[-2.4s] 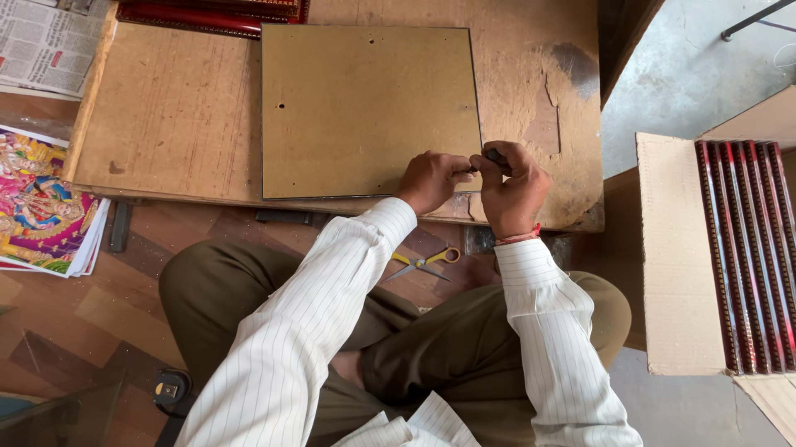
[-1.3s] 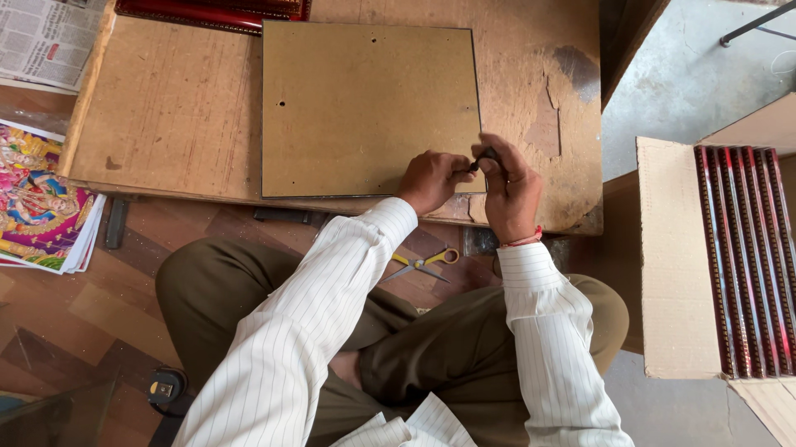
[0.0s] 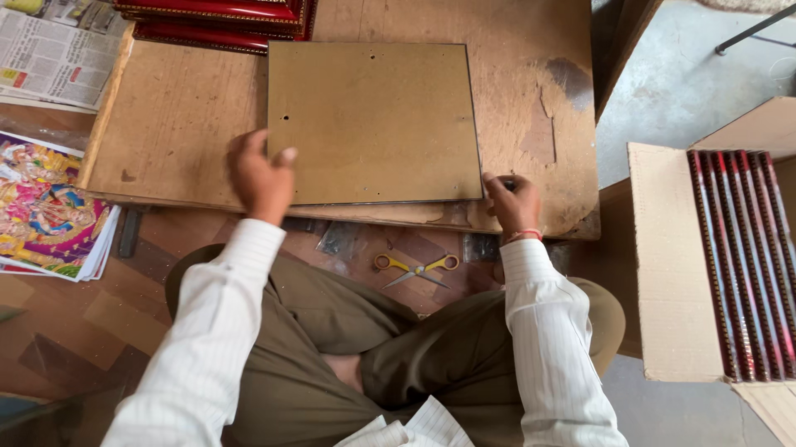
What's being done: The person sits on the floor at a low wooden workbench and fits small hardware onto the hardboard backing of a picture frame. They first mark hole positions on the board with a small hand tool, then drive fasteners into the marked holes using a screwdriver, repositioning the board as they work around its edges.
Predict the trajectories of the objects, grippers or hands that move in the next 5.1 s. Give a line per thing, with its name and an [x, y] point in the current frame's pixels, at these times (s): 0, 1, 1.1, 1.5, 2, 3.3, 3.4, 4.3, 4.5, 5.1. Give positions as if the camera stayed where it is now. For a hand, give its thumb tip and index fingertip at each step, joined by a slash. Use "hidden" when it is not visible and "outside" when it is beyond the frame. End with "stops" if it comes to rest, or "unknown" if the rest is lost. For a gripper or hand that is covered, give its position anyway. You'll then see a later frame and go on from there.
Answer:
brown hardboard frame backing: [372, 122] [412, 115] stops
black-handled screwdriver: [506, 186] [378, 242] [380, 241] [399, 240] [392, 192] [395, 193] [397, 193] [410, 181] [412, 182] [407, 171]
left hand: [292, 154]/[272, 138] [354, 205]/[336, 178] [356, 207]/[337, 181] [351, 183]/[335, 169] [352, 185]/[354, 185] [352, 191]/[358, 189] [351, 191]/[359, 190] [368, 190]/[367, 188] [373, 190]/[369, 187] [364, 185]/[365, 183]
right hand: [488, 176]/[492, 184] [370, 254]/[371, 252] [372, 254]/[375, 252] [384, 237]/[381, 232] [377, 193]/[376, 185] [381, 196]/[382, 191] [381, 196]/[383, 191] [391, 189]/[391, 187] [391, 188]/[391, 185] [402, 164]/[413, 130]

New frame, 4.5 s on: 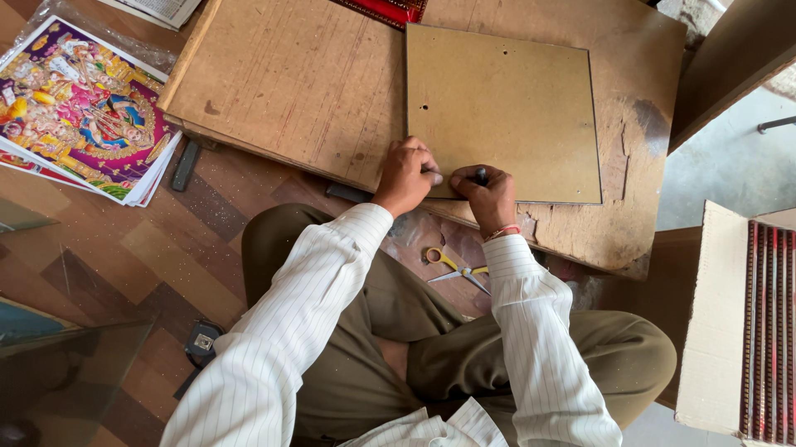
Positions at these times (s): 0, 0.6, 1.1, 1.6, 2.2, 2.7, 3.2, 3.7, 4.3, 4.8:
black-handled screwdriver: [478, 179] [497, 169] [468, 164] [459, 149] [461, 155] [467, 157] [464, 154] [460, 159] [464, 155] [464, 150]
left hand: [436, 177]/[433, 174] [427, 170]/[431, 168] [444, 171]/[448, 166] [449, 173]/[448, 166] [449, 177]/[447, 169] [446, 176]/[449, 168] [446, 176]/[450, 167] [450, 176]/[447, 169] stops
right hand: [455, 180]/[455, 177] [495, 160]/[515, 130] [463, 164]/[476, 125] [455, 155]/[459, 119] [457, 161]/[462, 132] [455, 158]/[469, 135] [455, 157]/[465, 129] [461, 152]/[464, 134] [461, 144]/[464, 132] [460, 144]/[465, 139]

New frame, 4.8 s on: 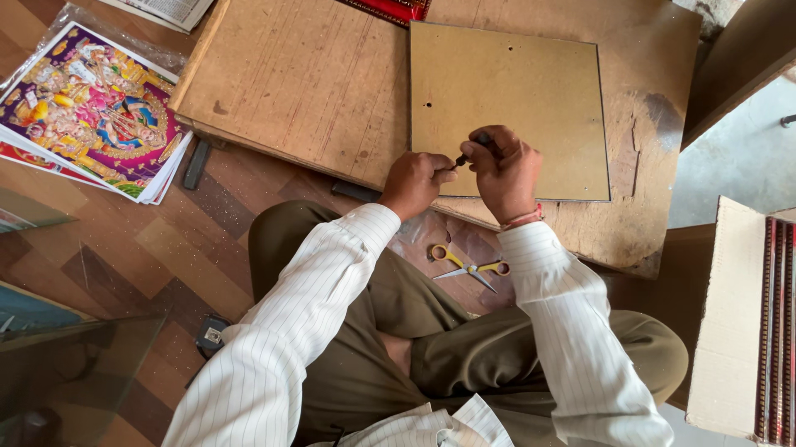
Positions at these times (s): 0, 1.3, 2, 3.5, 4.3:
brown hardboard frame backing: [507, 113] [507, 113] [507, 113] [511, 118] [501, 142]
black-handled screwdriver: [471, 149] [469, 149] [468, 151] [529, 231] [518, 226]
left hand: [456, 174]/[450, 170] [456, 171]/[451, 168] [456, 173]/[453, 166] [425, 122]/[423, 119] [452, 57]/[442, 52]
right hand: [467, 143]/[472, 138] [463, 143]/[475, 134] [461, 149]/[466, 130] [549, 205]/[540, 208] [504, 218]/[519, 205]

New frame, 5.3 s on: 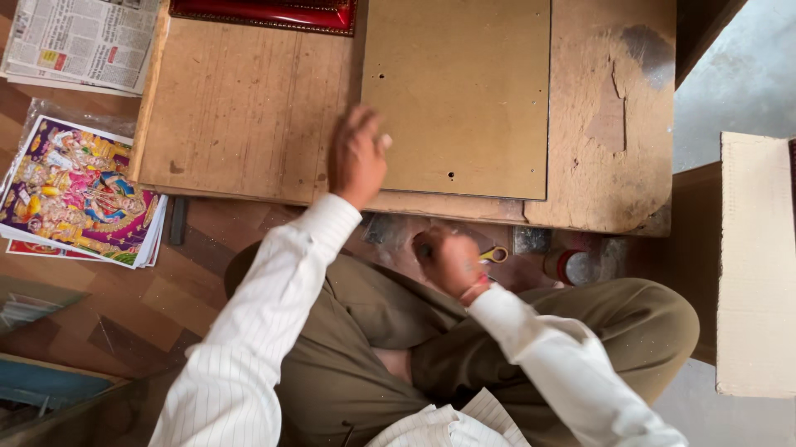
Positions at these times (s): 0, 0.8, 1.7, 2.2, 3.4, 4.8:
black-handled screwdriver: [427, 252] hidden [443, 255] [461, 229] [459, 221] [460, 220]
left hand: [382, 140]/[377, 118] [407, 156]/[409, 138] [442, 220]/[444, 209] [422, 201]/[418, 194] [439, 178]/[441, 174] [438, 173]/[440, 167]
right hand: [418, 248]/[416, 243] [393, 228]/[396, 224] [448, 213]/[448, 216] [443, 219]/[450, 209] [452, 218]/[457, 179] [455, 215]/[459, 179]

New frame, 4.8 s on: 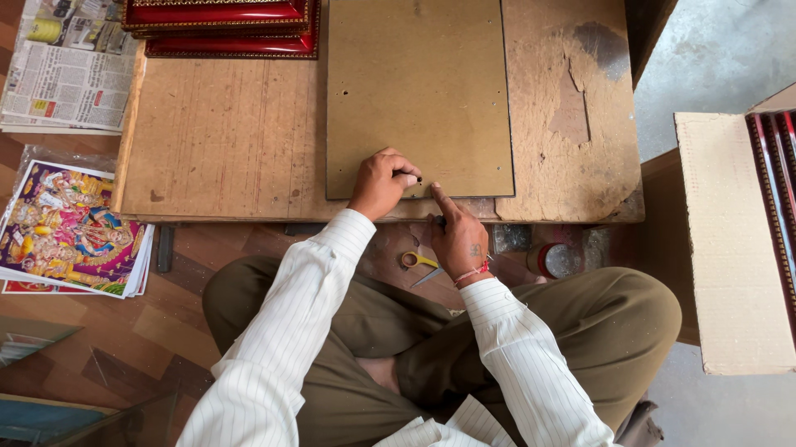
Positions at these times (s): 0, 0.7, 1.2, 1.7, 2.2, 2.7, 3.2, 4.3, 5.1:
black-handled screwdriver: [439, 223] [438, 222] [435, 222] [479, 201] [470, 179] [452, 166] [444, 167] [449, 161] [445, 171]
left hand: [414, 181]/[415, 174] [414, 185]/[411, 182] [413, 182]/[410, 180] [417, 178]/[415, 174] [425, 178]/[425, 174] [428, 179]/[427, 175] [427, 180]/[427, 175] [427, 178]/[428, 175] [429, 172]/[432, 172]
right hand: [434, 220]/[434, 184] [430, 220]/[433, 184] [426, 219]/[431, 183] [464, 199]/[470, 163] [465, 172]/[477, 143] [451, 165]/[468, 124] [441, 165]/[451, 130] [442, 156]/[452, 134] [435, 162]/[446, 147]

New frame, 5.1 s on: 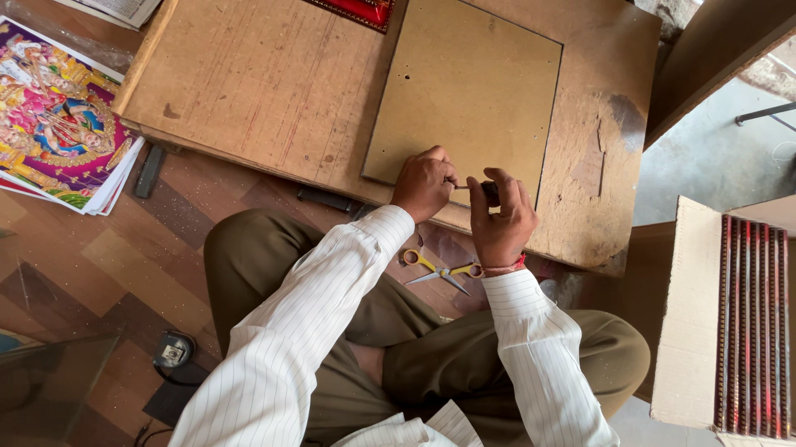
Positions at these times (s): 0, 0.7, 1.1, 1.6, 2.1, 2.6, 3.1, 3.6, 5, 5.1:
black-handled screwdriver: [481, 190] [484, 168] [491, 174] [478, 167] [479, 168] [476, 169] [475, 169] [485, 164] [485, 170] [492, 169]
left hand: [449, 184]/[452, 184] [474, 185]/[477, 180] [474, 188]/[471, 181] [472, 186]/[471, 182] [476, 186]/[472, 182] [476, 184]/[475, 182] [473, 185]/[467, 184] [472, 184]/[474, 181] stops
right hand: [474, 179]/[490, 169] [470, 168]/[487, 159] [473, 164]/[493, 172] [475, 168]/[479, 159] [478, 166]/[480, 152] [475, 171]/[477, 157] [478, 168]/[480, 152] [479, 167]/[482, 156] [478, 169]/[479, 161] [480, 169]/[491, 169]

